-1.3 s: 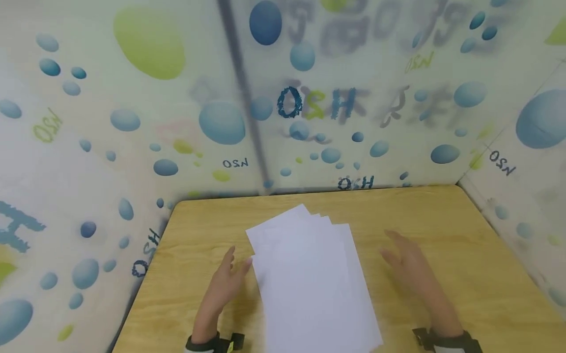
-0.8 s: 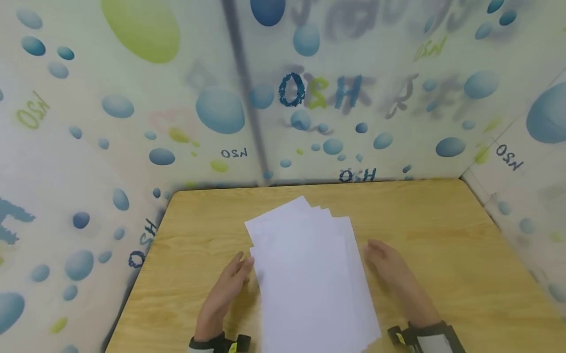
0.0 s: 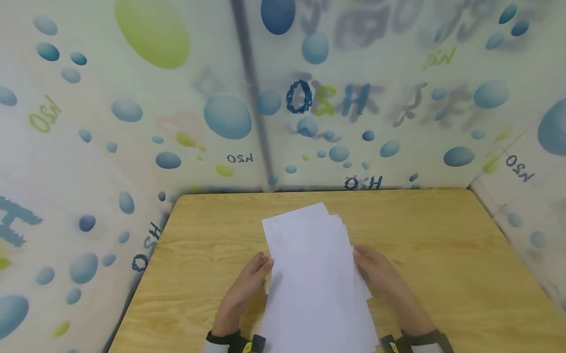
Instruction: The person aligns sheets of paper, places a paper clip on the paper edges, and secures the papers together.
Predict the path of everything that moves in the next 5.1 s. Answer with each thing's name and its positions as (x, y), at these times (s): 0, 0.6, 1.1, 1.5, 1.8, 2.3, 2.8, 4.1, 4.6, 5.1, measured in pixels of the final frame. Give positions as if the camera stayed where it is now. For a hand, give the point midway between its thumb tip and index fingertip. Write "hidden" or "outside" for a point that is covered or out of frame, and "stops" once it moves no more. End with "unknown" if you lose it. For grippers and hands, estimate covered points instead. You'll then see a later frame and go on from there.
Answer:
left hand: (261, 258) (267, 288) (266, 269) (264, 252) (270, 245) (266, 250) (262, 257) (260, 258) (264, 252) (263, 250)
right hand: (351, 252) (357, 279) (352, 265) (354, 250) (346, 246) (354, 252) (355, 256) (356, 258) (352, 252) (352, 250)

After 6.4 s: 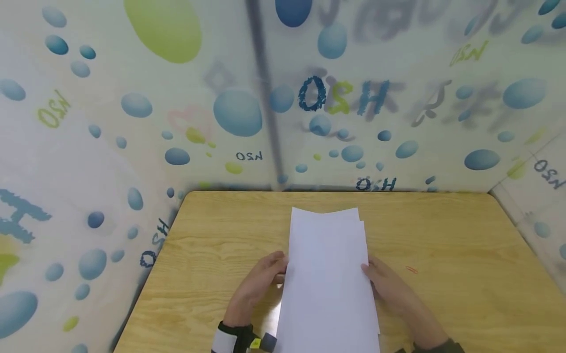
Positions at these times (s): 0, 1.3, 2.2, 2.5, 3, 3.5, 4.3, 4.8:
stack of white paper sheets: (328, 280) (344, 223) (339, 227) (338, 229) (334, 232) (333, 233) stops
left hand: (280, 256) (290, 243) (290, 250) stops
right hand: (360, 263) (385, 241) (373, 242) (371, 241) (367, 243) (362, 247) (357, 251) (354, 254)

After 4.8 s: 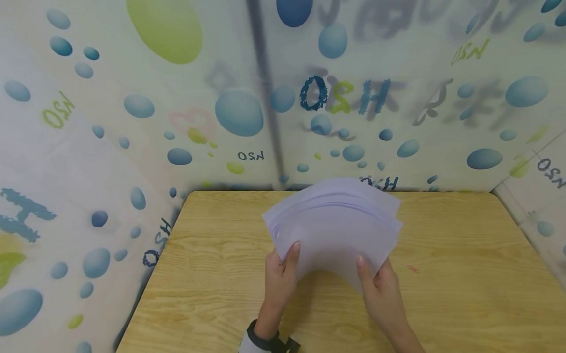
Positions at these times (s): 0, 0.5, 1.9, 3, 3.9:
stack of white paper sheets: (333, 234) (334, 236) (332, 250) (334, 253) (334, 259)
left hand: (295, 247) (294, 247) (280, 234) (273, 234) (272, 232)
right hand: (355, 253) (355, 255) (374, 238) (386, 236) (390, 236)

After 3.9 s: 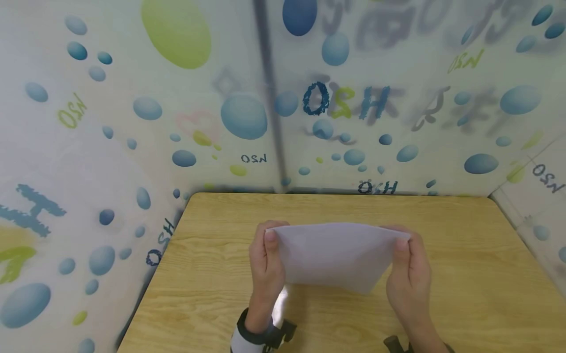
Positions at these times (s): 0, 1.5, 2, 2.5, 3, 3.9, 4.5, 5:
stack of white paper sheets: (336, 256) (338, 255) (338, 255) (337, 252) (342, 272) (338, 293) stops
left hand: (276, 229) (278, 229) (277, 230) (278, 229) (276, 236) (291, 239) (299, 245) (299, 243)
right hand: (390, 234) (392, 235) (393, 236) (390, 236) (403, 245) (375, 240) (374, 242) (371, 245)

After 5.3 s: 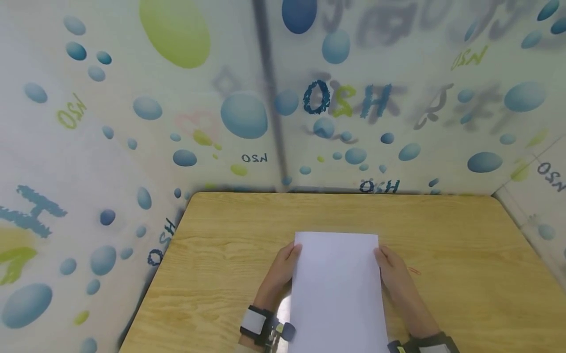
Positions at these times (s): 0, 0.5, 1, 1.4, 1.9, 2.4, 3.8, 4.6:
small red paper clip: (416, 271) (416, 271) hidden hidden hidden hidden (360, 233) (314, 231)
right hand: (373, 249) (374, 249) (393, 251) (411, 265) (411, 269) (413, 270) (356, 227) (310, 226)

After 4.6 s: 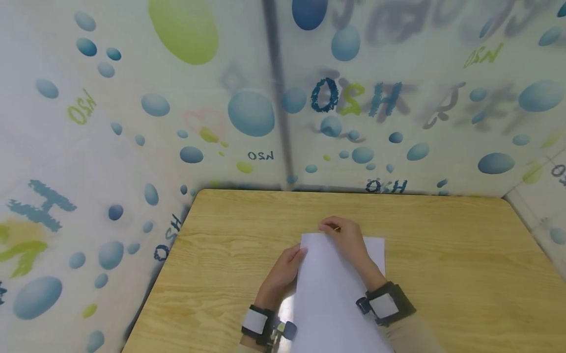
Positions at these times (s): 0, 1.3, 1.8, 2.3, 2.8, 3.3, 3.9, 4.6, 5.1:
small red paper clip: (320, 230) (311, 233) (310, 233) (310, 235) stops
right hand: (316, 225) (307, 231) (307, 230) (307, 233) (305, 235) (306, 236) (306, 238) (309, 235) (377, 221)

